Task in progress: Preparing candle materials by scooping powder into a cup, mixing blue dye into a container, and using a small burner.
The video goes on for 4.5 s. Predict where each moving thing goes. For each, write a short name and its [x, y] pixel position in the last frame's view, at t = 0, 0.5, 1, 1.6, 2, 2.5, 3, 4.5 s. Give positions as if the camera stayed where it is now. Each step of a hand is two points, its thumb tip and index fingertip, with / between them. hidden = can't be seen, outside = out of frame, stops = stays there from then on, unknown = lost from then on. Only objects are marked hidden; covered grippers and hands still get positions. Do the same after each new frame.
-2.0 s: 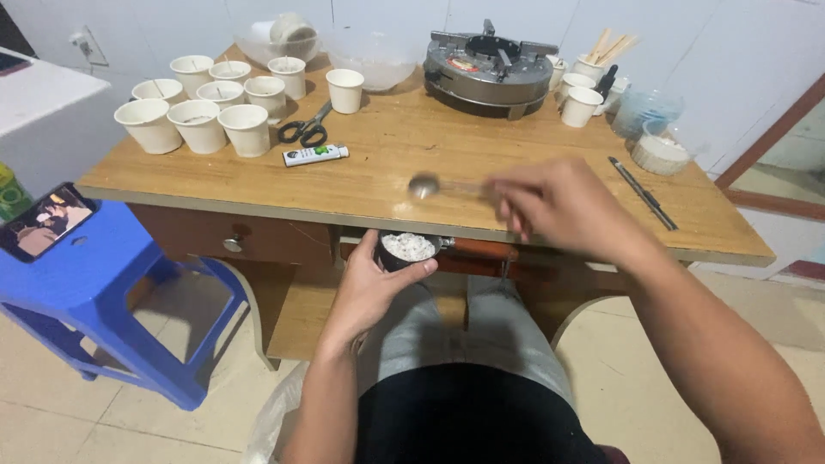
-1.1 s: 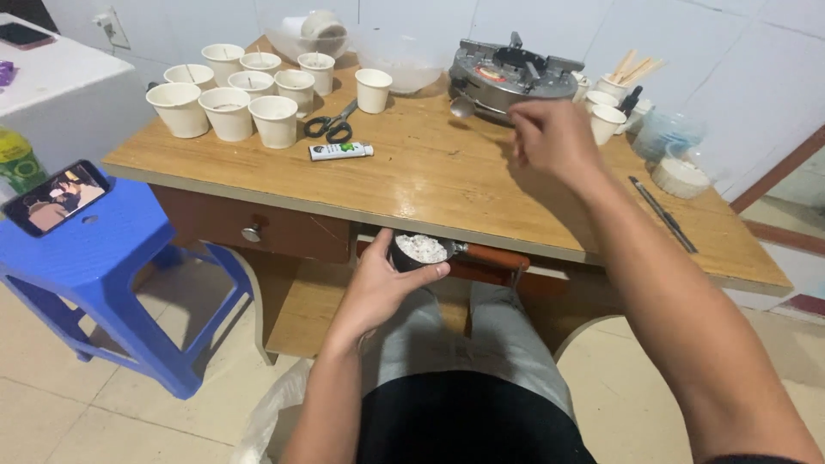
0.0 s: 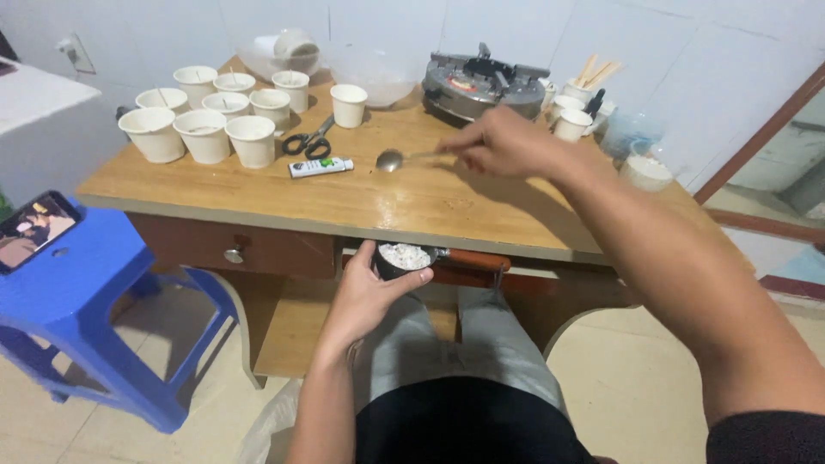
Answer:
small metal pot with wooden handle: [407, 259] [405, 260] [426, 272] [436, 278] [445, 276] [452, 278] [451, 273] [483, 174]
metal spoon: [423, 156] [448, 210] [479, 246] [515, 257] [528, 266] [537, 268] [531, 263] [565, 173]
left hand: [419, 282]/[384, 242] [422, 280]/[384, 250] [443, 309]/[426, 257] [447, 310]/[436, 259] [457, 309]/[447, 257] [472, 313]/[454, 255] [470, 308]/[448, 245] [507, 201]/[462, 119]
right hand: [467, 158]/[443, 153] [500, 208]/[471, 203] [542, 260]/[511, 242] [584, 277]/[555, 261] [591, 293]/[555, 278] [581, 294]/[560, 275] [577, 289]/[562, 270] [582, 179]/[572, 171]

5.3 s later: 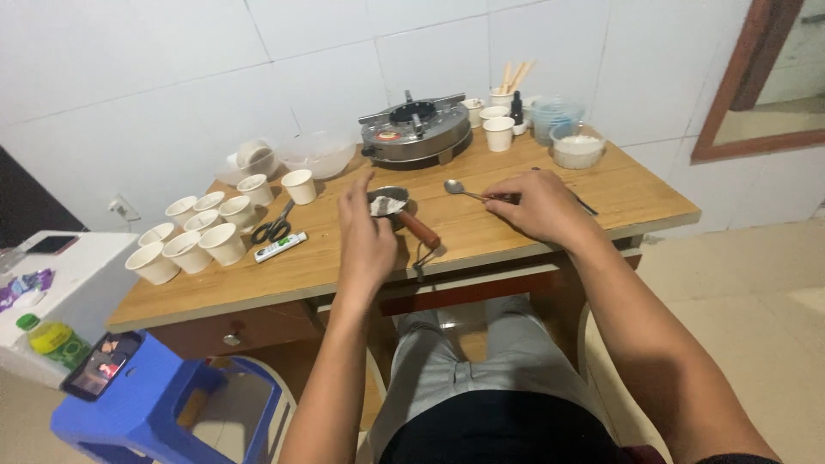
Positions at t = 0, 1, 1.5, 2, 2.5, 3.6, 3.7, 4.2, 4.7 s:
small metal pot with wooden handle: [389, 206] [369, 202] [357, 201] [349, 203] [351, 192] [357, 187] stops
metal spoon: [477, 195] [427, 165] [434, 170] [432, 177] [407, 200] [335, 235] stops
slim metal utility knife: [580, 202] [580, 202] [580, 202] [580, 202] [580, 202] [565, 190] [567, 186] [569, 193] [563, 197]
left hand: [389, 230]/[376, 173] [313, 225]/[325, 204] [298, 225]/[306, 197] [289, 224]/[295, 199] [301, 217]/[305, 202] [344, 151]/[343, 136] [378, 133]/[375, 123] [415, 134]/[401, 136] [396, 139]/[399, 152]
right hand: [490, 204]/[485, 193] [442, 181]/[432, 171] [452, 176]/[441, 166] [449, 182]/[441, 172] [424, 209]/[411, 197] [587, 190]/[593, 185] [572, 199]/[584, 194] [592, 192]/[602, 208] [587, 203]/[597, 214]

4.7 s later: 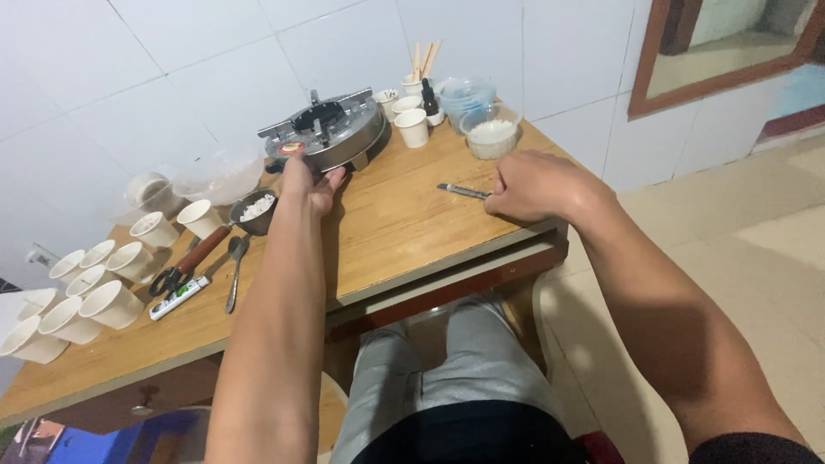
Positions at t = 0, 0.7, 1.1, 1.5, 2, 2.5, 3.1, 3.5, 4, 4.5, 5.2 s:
slim metal utility knife: [477, 195] [497, 98] [507, 49] [484, 95] [446, 167] [395, 267] [563, 278] [560, 329] [538, 373] [516, 428] [504, 398]
translucent plastic container with blue dye: [467, 101] [467, 101] [467, 101] [473, 93] [412, 107] [375, 352] [422, 355] [429, 377] [433, 385] [420, 385] [416, 387]
left hand: [297, 152]/[309, 163] [336, 224]/[330, 204] [338, 231]/[331, 208] [345, 235]/[337, 216] [350, 237]/[313, 192] [404, 389]/[355, 317] [450, 396]/[393, 322] [456, 415]/[380, 340] [458, 417]/[392, 348] [450, 404]/[371, 362] [440, 402]/[376, 343]
right hand: [497, 201]/[511, 210] [484, 141]/[459, 133] [488, 62]/[516, 66] [499, 79]/[506, 84] [428, 84]/[442, 92] [396, 309]/[385, 298] [580, 309]/[574, 283] [578, 354]/[560, 340] [530, 384]/[526, 375] [485, 428]/[495, 422] [482, 401]/[481, 387]

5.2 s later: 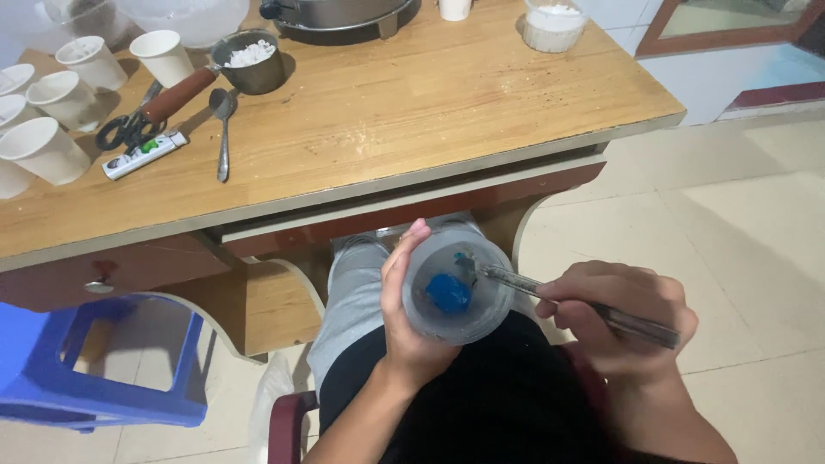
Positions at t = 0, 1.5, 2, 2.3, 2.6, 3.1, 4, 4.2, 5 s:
slim metal utility knife: [574, 303] [519, 304] [517, 325] [509, 333] [515, 338] [503, 351] [497, 356] [499, 355] [483, 375]
translucent plastic container with blue dye: [458, 286] [442, 276] [445, 281] [439, 279] [439, 278] [441, 279] [445, 280] [446, 281] [438, 287]
left hand: [481, 304]/[419, 235] [451, 302]/[406, 238] [465, 298]/[395, 259] [466, 303]/[391, 259] [463, 297]/[385, 257] [461, 297]/[388, 262] [454, 292]/[390, 267] [456, 295]/[394, 268] [456, 310]/[380, 283]
right hand: [561, 303]/[550, 290] [539, 304]/[504, 305] [546, 324]/[507, 318] [552, 345]/[501, 335] [560, 358]/[507, 337] [523, 360]/[484, 358] [510, 351]/[472, 358] [513, 349]/[476, 365] [494, 391]/[478, 404]

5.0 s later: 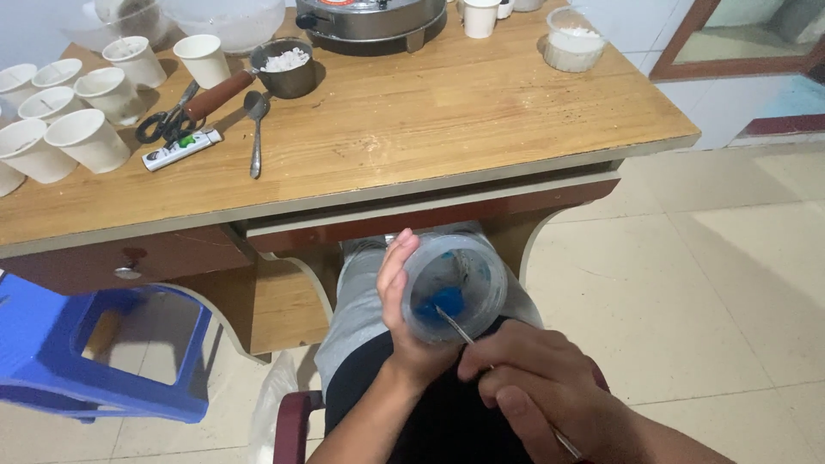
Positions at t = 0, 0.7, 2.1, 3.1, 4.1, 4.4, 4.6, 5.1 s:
slim metal utility knife: [496, 371] [504, 367] [513, 378] [554, 342] [522, 362] [522, 358] [527, 363] [525, 372]
translucent plastic container with blue dye: [454, 286] [454, 290] [464, 292] [464, 286] [465, 288] [468, 289] [470, 295] [463, 306]
left hand: [470, 310]/[399, 279] [475, 312]/[405, 284] [473, 307]/[417, 283] [486, 306]/[419, 264] [484, 309]/[418, 267] [485, 309]/[424, 266] [492, 318]/[424, 275] [485, 328]/[415, 301]
right hand: [508, 385]/[490, 401] [509, 356]/[507, 411] [503, 374]/[513, 411] [556, 325]/[561, 389] [524, 359]/[528, 393] [511, 357]/[523, 388] [509, 358]/[523, 386] [515, 364]/[531, 411]

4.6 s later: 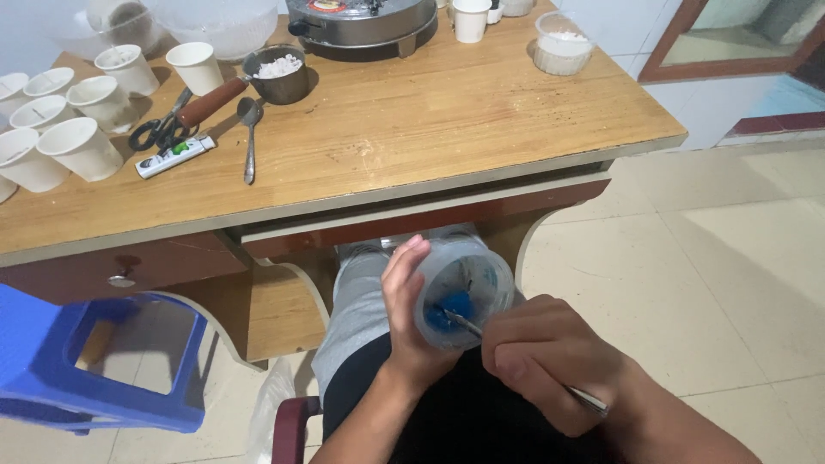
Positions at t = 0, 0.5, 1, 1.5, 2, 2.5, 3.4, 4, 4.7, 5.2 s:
slim metal utility knife: [518, 358] [517, 368] [518, 358] [523, 387] [495, 384] [513, 381] [520, 339] [538, 330] [526, 318] [515, 335]
translucent plastic container with blue dye: [463, 294] [456, 305] [452, 306] [444, 309] [449, 313] [449, 310] [463, 296] [443, 299] [455, 299] [455, 300]
left hand: [485, 317]/[417, 275] [479, 327]/[408, 301] [470, 323]/[405, 304] [468, 326]/[391, 302] [433, 319]/[386, 311] [471, 326]/[396, 312] [476, 327]/[409, 282] [423, 295]/[382, 268] [473, 314]/[403, 276] [480, 320]/[406, 277]
right hand: [500, 354]/[515, 382] [507, 359]/[524, 406] [527, 345]/[511, 407] [520, 394]/[515, 426] [479, 419]/[487, 424] [497, 374]/[508, 425] [525, 324]/[492, 384] [574, 339]/[483, 320] [539, 294]/[497, 327] [522, 326]/[486, 338]

